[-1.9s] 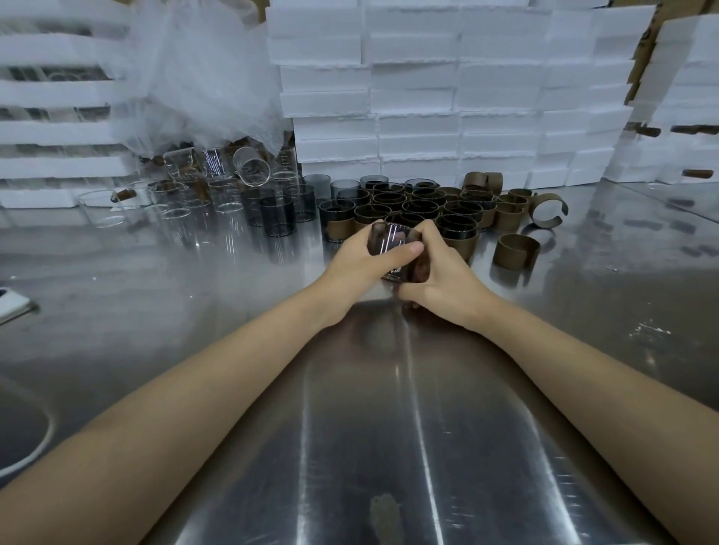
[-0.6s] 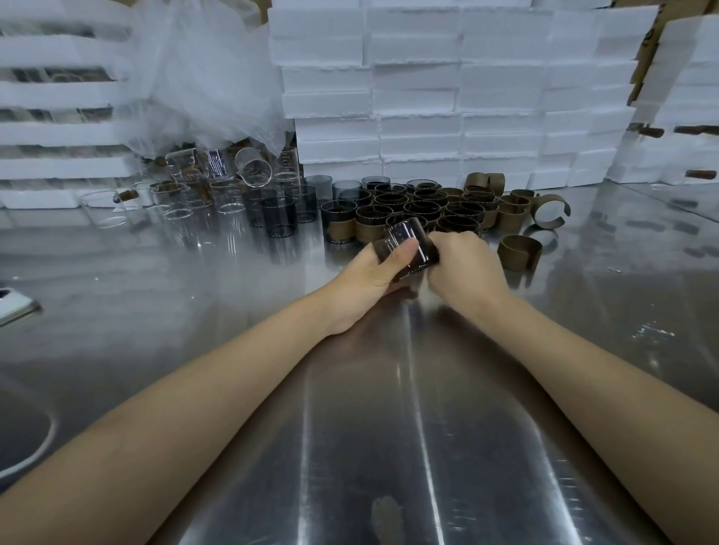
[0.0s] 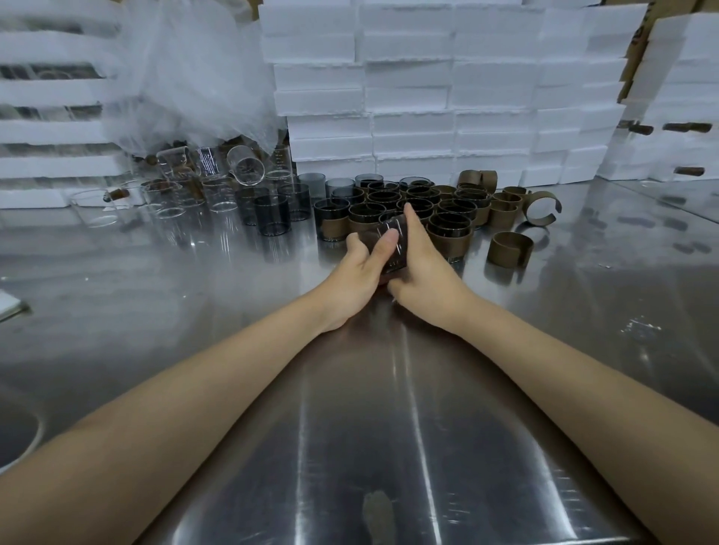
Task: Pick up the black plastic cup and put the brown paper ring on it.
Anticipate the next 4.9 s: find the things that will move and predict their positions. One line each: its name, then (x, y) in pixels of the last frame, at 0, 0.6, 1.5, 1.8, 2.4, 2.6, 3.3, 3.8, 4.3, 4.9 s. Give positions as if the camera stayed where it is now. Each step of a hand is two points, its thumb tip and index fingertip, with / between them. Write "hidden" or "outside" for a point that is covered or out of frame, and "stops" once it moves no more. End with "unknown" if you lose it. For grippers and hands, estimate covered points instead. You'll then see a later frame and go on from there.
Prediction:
dark translucent plastic cup: (388, 242) (393, 242) (395, 238) (398, 235) (378, 229) (383, 233) (396, 248) (392, 245) (403, 252) (404, 254)
brown paper ring: (510, 249) (510, 249) (510, 249) (510, 249) (481, 258) (472, 261) (438, 272) (405, 235) (409, 230) (407, 238)
left hand: (390, 230)/(377, 237) (370, 214)/(399, 229) (417, 249)/(407, 238) (419, 240)/(408, 221) (383, 222)/(358, 199) (386, 224)/(373, 201) (393, 241)/(393, 220) (387, 237)/(388, 218) (402, 244)/(409, 225) (387, 262)/(397, 228)
right hand: (392, 279)/(404, 205) (377, 272)/(392, 225) (375, 275)/(405, 247) (381, 264)/(382, 259) (459, 212)/(443, 214) (506, 233)/(497, 221) (453, 270)/(457, 280) (425, 225)/(454, 240) (420, 229)/(451, 245) (420, 234)/(452, 242)

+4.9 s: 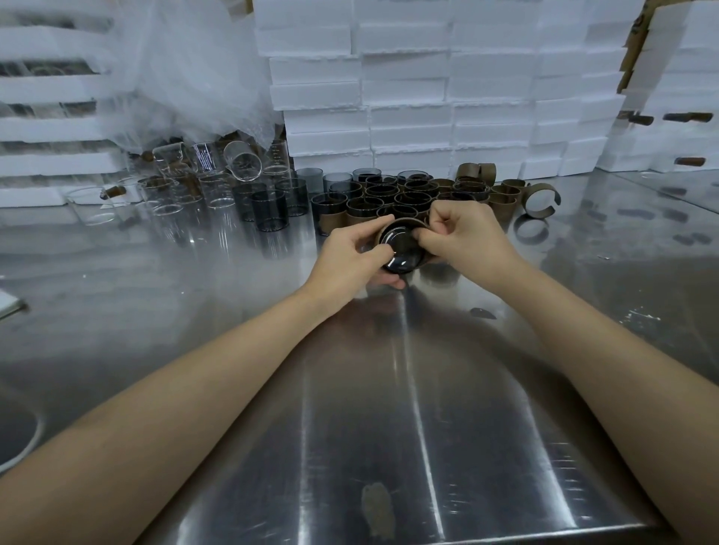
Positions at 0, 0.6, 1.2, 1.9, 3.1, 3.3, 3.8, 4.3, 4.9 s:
dark translucent plastic cup: (402, 247) (403, 245) (390, 227) (399, 230) (394, 237) (394, 238) (393, 240) (402, 251) (416, 240)
brown paper ring: (404, 230) (404, 236) (390, 219) (399, 240) (394, 236) (394, 237) (393, 240) (402, 253) (416, 248)
left hand: (385, 256)/(395, 221) (387, 253)/(397, 221) (382, 228)/(394, 210) (383, 215)/(405, 235) (401, 264)/(372, 224) (401, 266)/(371, 225) (401, 270)/(371, 230) (406, 281)/(379, 242) (403, 273)/(402, 249)
right hand: (418, 227)/(450, 235) (409, 228)/(449, 235) (406, 212)/(400, 231) (422, 200)/(393, 219) (398, 267)/(421, 222) (397, 267)/(419, 222) (394, 270)/(418, 225) (394, 269)/(425, 239) (410, 244)/(437, 241)

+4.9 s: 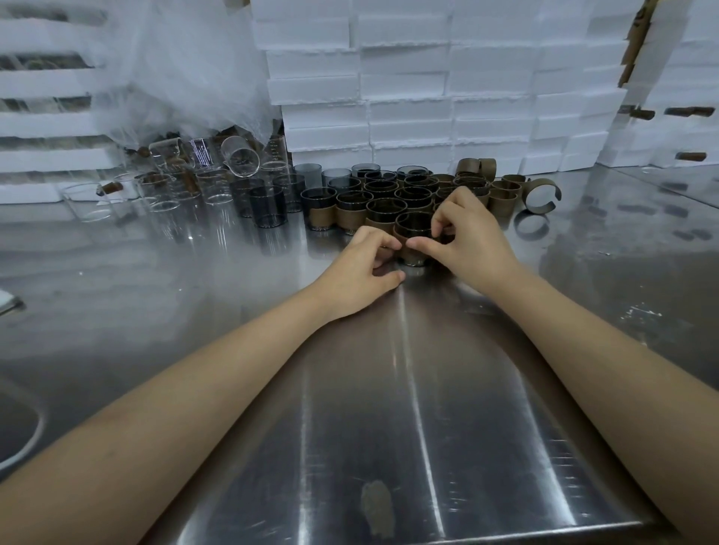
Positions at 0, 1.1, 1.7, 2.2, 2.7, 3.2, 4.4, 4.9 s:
dark translucent plastic cup: (416, 236) (415, 218) (415, 218) hidden hidden hidden hidden hidden
brown paper ring: (416, 244) (414, 228) (414, 228) hidden hidden hidden hidden hidden
dark translucent plastic cup: (337, 179) hidden hidden (380, 195) (420, 209) (424, 221) (402, 248) (403, 236)
left hand: (403, 270)/(402, 245) (343, 152)/(331, 187) (337, 160)/(336, 168) (342, 192)/(359, 194) (406, 222)/(394, 198) (410, 239)/(403, 198) (409, 226)/(395, 219) (429, 256)/(405, 213)
right hand: (409, 240)/(437, 237) (394, 260)/(383, 260) (395, 262)/(386, 262) (398, 249)/(396, 230) (398, 251)/(416, 200) (398, 264)/(407, 208) (408, 258)/(389, 215) (400, 260)/(396, 212)

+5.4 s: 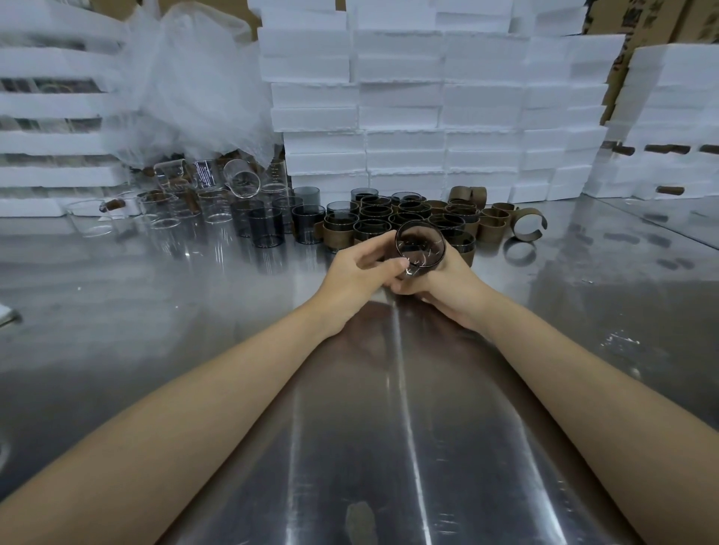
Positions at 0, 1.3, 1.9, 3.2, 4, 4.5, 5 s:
dark translucent plastic cup: (419, 247) (391, 264) (389, 268) (393, 261) (386, 256) (394, 253) (362, 233)
left hand: (401, 261)/(404, 235) (377, 228)/(404, 239) (414, 250)/(409, 244) (368, 239)/(391, 227) (415, 265)/(374, 222) (421, 254)/(405, 241) (368, 225)/(364, 233)
right hand: (397, 293)/(395, 245) (395, 233)/(366, 266) (398, 238)/(369, 263) (381, 266)/(385, 256) (372, 295)/(380, 251) (406, 280)/(392, 235) (416, 272)/(395, 209)

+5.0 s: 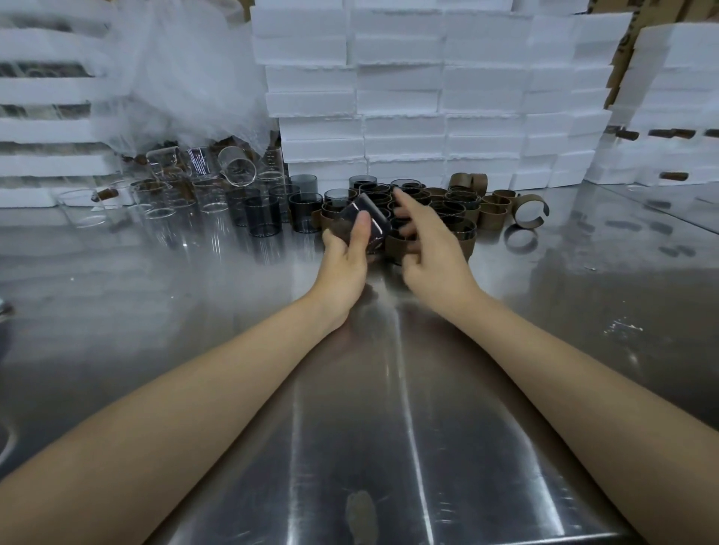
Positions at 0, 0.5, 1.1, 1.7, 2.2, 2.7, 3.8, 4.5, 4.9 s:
dark translucent plastic cup: (361, 220) (391, 236) (387, 237) (394, 242) (388, 235) (382, 242) (396, 240) (397, 243) (403, 240)
brown paper ring: (492, 215) (492, 215) (492, 215) (492, 215) (492, 215) (492, 215) (509, 222) (441, 223) (416, 237)
left hand: (366, 212)/(362, 221) (390, 233)/(378, 230) (367, 211)/(395, 233) (400, 243)/(382, 197) (421, 246)/(405, 219) (379, 219)/(373, 204) (408, 230)/(398, 203) (400, 234)/(390, 209) (389, 228)/(394, 209)
right hand: (416, 260)/(394, 195) (386, 255)/(385, 223) (372, 273)/(388, 223) (378, 273)/(398, 250) (400, 273)/(387, 218) (507, 245)/(502, 241) (506, 222)/(520, 226) (413, 210)/(442, 196) (432, 197)/(423, 228)

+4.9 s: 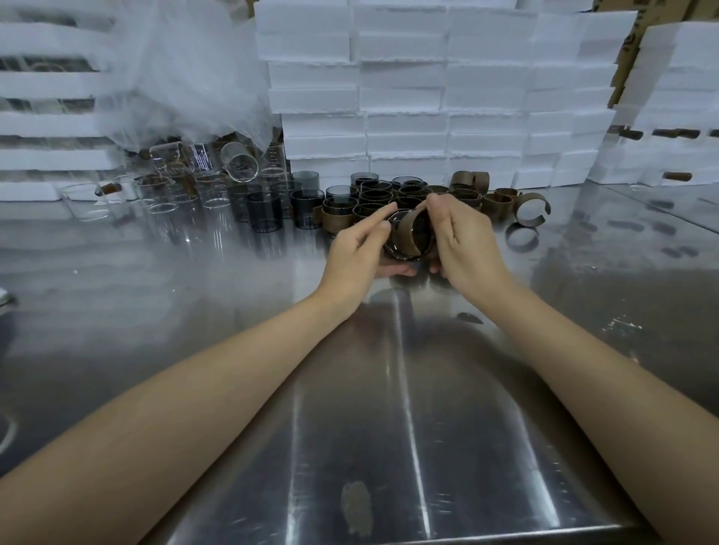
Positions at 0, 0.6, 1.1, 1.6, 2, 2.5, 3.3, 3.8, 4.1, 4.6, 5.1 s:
dark translucent plastic cup: (403, 236) (400, 235) (409, 241) (408, 220) (405, 216) (401, 221) (403, 233) (397, 250) (398, 250) (396, 257) (397, 250)
brown paper ring: (415, 230) (413, 227) (412, 233) (411, 213) (406, 215) (402, 240) (405, 235) (400, 253) (399, 252) (397, 268) (397, 261)
left hand: (390, 224)/(395, 205) (395, 241)/(406, 210) (396, 248)/(409, 212) (389, 215)/(395, 194) (375, 200)/(395, 201) (373, 204)/(393, 215) (412, 268)/(392, 214) (403, 278)/(388, 237) (401, 279)/(389, 237) (411, 267)/(400, 235) (400, 264)/(393, 225)
right hand: (432, 193)/(423, 224) (415, 212)/(401, 210) (424, 220)/(407, 216) (431, 189)/(407, 207) (425, 206)/(418, 208) (425, 211)/(408, 209) (432, 238)/(413, 200) (423, 271)/(397, 226) (420, 271)/(398, 221) (429, 262)/(405, 246) (523, 245)/(514, 234)

